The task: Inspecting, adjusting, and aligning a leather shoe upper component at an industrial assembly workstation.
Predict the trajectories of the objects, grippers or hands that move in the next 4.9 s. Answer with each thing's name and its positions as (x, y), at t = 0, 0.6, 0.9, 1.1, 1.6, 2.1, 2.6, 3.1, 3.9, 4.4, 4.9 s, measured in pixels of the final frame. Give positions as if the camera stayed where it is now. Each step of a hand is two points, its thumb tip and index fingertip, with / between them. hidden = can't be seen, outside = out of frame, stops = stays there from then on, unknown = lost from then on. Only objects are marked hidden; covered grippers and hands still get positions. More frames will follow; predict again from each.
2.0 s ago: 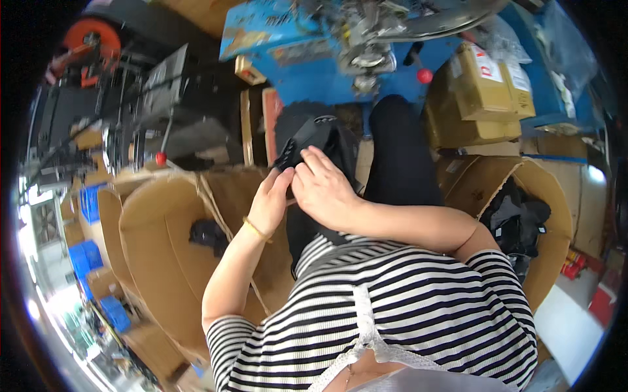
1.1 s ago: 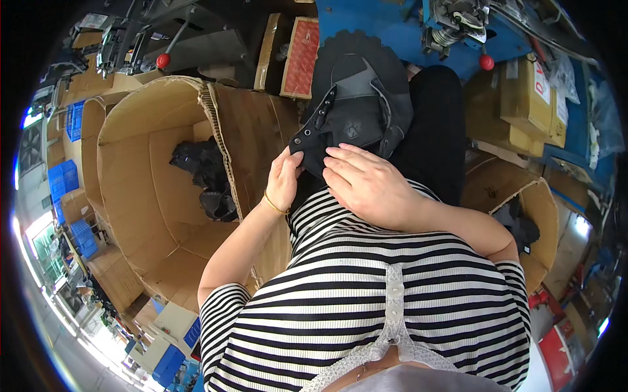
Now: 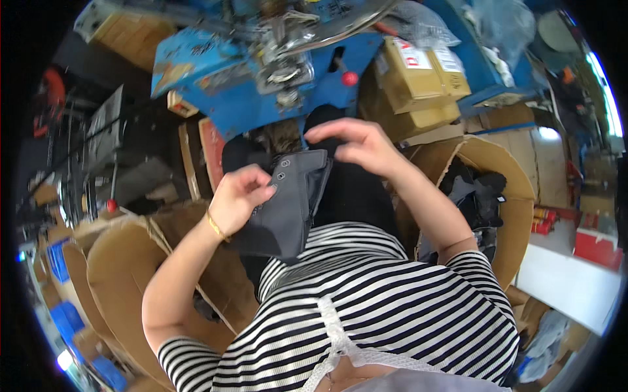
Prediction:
black leather shoe upper: (285, 206) (304, 197) (307, 199) (309, 198) (313, 202) (321, 205) (324, 206) (333, 207) (297, 137) (296, 106) (295, 109)
red-and-black handled pliers: hidden (360, 20) (365, 18) (362, 51) (345, 189) (337, 189) (432, 95) (415, 58) (430, 63) stops
left hand: (272, 190)/(269, 190) (297, 189)/(294, 186) (300, 189)/(296, 187) (299, 188)/(295, 187) (305, 186)/(301, 184) (310, 191)/(306, 186) (309, 196)/(306, 192) (325, 201)/(325, 184) (272, 109)/(267, 90) (271, 62)/(255, 51) (277, 64)/(268, 55)
right hand: (345, 146)/(328, 133) (377, 33)/(370, 5) (376, 26)/(372, 4) (387, 8)/outside (371, 195)/(363, 168) (362, 201)/(360, 179) (446, 107)/(442, 93) (412, 76)/(408, 51) (329, 106)/(326, 104) (325, 63)/(319, 73) (326, 68)/(321, 76)

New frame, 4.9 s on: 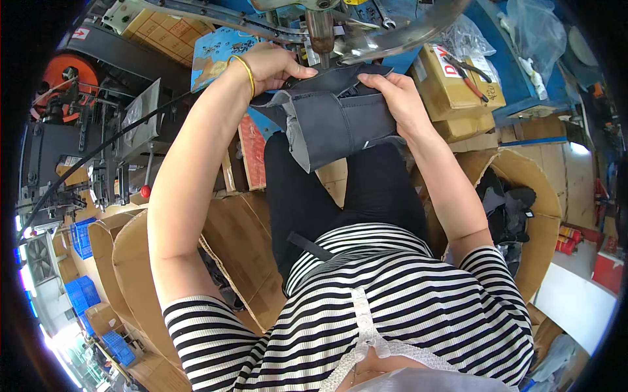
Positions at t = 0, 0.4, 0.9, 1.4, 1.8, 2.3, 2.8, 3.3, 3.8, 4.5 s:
black leather shoe upper: (334, 116) (316, 174) (302, 206) (299, 209) (300, 212) (301, 211) (302, 205) (166, 258) hidden hidden
black leather shoe upper with round logo: hidden hidden hidden hidden hidden hidden hidden (458, 249) (439, 249) (421, 164)
left hand: (315, 72)/(307, 62) (299, 155)/(298, 146) (289, 207)/(285, 198) (285, 170)/(285, 165) (289, 171)/(289, 168) (294, 169)/(292, 167) (322, 164)/(325, 159) (197, 207)/(206, 207) (150, 263)/(146, 263) (406, 180)/(401, 173)
right hand: (363, 77)/(359, 84) (387, 133)/(358, 130) (323, 186)/(309, 164) (324, 188)/(313, 168) (330, 195)/(318, 191) (334, 193)/(329, 184) (338, 187)/(333, 180) (496, 187)/(499, 184) (452, 245)/(461, 234) (462, 201)/(479, 176)

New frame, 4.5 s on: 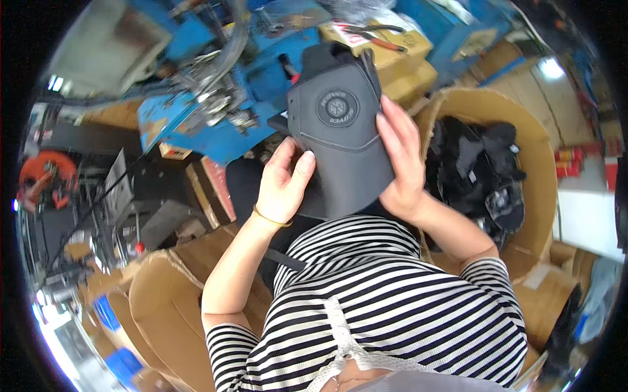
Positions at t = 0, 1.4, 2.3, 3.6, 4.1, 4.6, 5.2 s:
black leather shoe upper with round logo: (339, 137) (285, 197) (250, 124) (256, 129) stops
left hand: (307, 157)/(310, 154) (250, 245)/(232, 192) (190, 119)/(190, 97) (192, 122)/(193, 101) (203, 119)/(200, 111) (199, 123)/(200, 105) (196, 123)/(198, 106)
right hand: (383, 155)/(377, 119) (290, 177)/(281, 172) (276, 78)/(264, 85) (274, 84)/(264, 88) (279, 89)/(267, 95) (284, 89)/(273, 94) (281, 95)/(272, 101)

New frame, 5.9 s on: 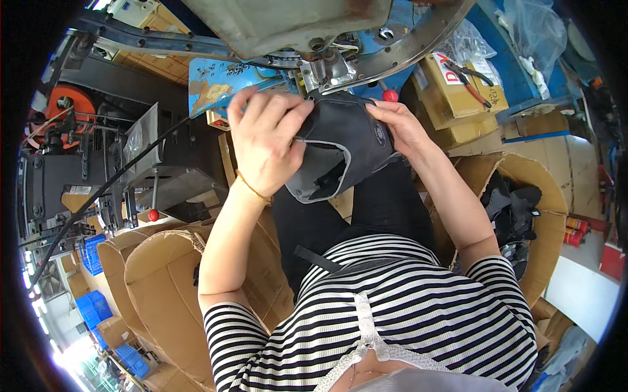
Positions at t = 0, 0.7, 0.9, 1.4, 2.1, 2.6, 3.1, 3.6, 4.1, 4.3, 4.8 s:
black leather shoe upper with round logo: (341, 142) (340, 141) (339, 142) (334, 140) (333, 141) (331, 141) (326, 145) (327, 144) (315, 151) (315, 154) (308, 152)
left hand: (285, 134)/(303, 111) (277, 142)/(292, 121) (275, 140)/(291, 120) (277, 139)/(284, 122) (314, 149)/(315, 119) (303, 145)/(304, 118) (297, 144)/(296, 118) (298, 148)/(298, 121) (283, 153)/(282, 127) (275, 150)/(275, 126) (269, 151)/(267, 120)
right hand: (369, 106)/(360, 108) (360, 98)/(358, 106) (358, 103)/(354, 111) (350, 97)/(350, 101) (365, 127)/(360, 110) (359, 130)/(358, 102) (352, 124)/(348, 98) (353, 127)/(349, 99) (335, 128)/(332, 101) (347, 137)/(338, 102) (345, 135)/(338, 99)

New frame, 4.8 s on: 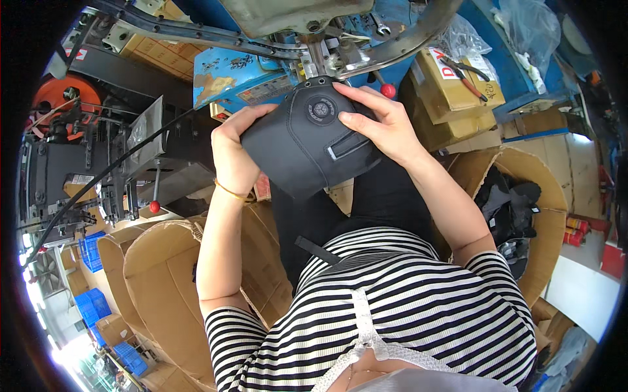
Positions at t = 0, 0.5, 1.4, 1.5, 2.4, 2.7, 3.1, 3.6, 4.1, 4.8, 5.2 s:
black leather shoe upper with round logo: (309, 135) (313, 200) (362, 218) (364, 216) (380, 163) (366, 142) (355, 120) (354, 125) (342, 122) (334, 121) (335, 123)
left hand: (272, 134)/(271, 105) (306, 179)/(291, 195) (335, 264)/(337, 234) (336, 268)/(336, 241) (334, 176)/(330, 158) (314, 122)/(305, 114) (308, 82)/(298, 83) (311, 86)/(301, 87) (306, 83)/(291, 85) (294, 88)/(282, 93) (295, 89)/(282, 93)
right hand: (344, 119)/(338, 87) (282, 265)/(282, 256) (381, 229)/(378, 218) (384, 227)/(381, 216) (418, 167)/(415, 163) (413, 137)/(396, 136) (408, 103)/(393, 103) (403, 110)/(384, 112) (390, 101)/(384, 106) (374, 97)/(370, 102) (373, 102)/(370, 107)

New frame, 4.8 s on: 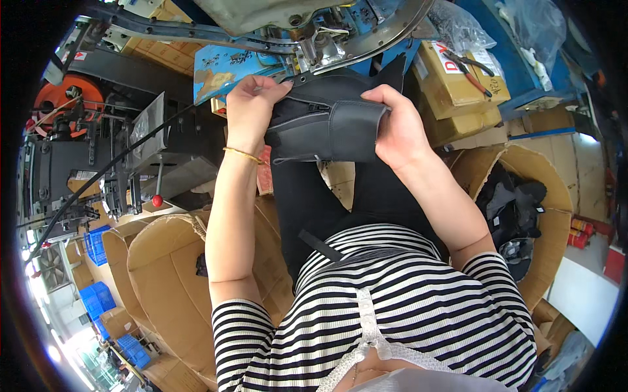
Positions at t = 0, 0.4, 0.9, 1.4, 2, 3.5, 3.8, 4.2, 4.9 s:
black leather shoe upper with round logo: (329, 116) (330, 118) (328, 117) (323, 120) (327, 123) (319, 143) (305, 125) (298, 122) (315, 155)
left hand: (288, 82)/(276, 88) (289, 84)/(276, 88) (289, 88)/(276, 91) (287, 95)/(279, 99) (305, 91)/(298, 88) (312, 103)/(305, 103) (301, 83)/(298, 80) (302, 75)/(294, 74) (282, 119)/(274, 118)
right hand: (370, 91)/(364, 96) (369, 95)/(366, 100) (363, 94)/(360, 98) (354, 96)/(357, 99) (346, 117)/(344, 106) (328, 139)/(317, 135) (323, 108)/(314, 105) (308, 92)/(304, 94) (317, 168)/(313, 160)

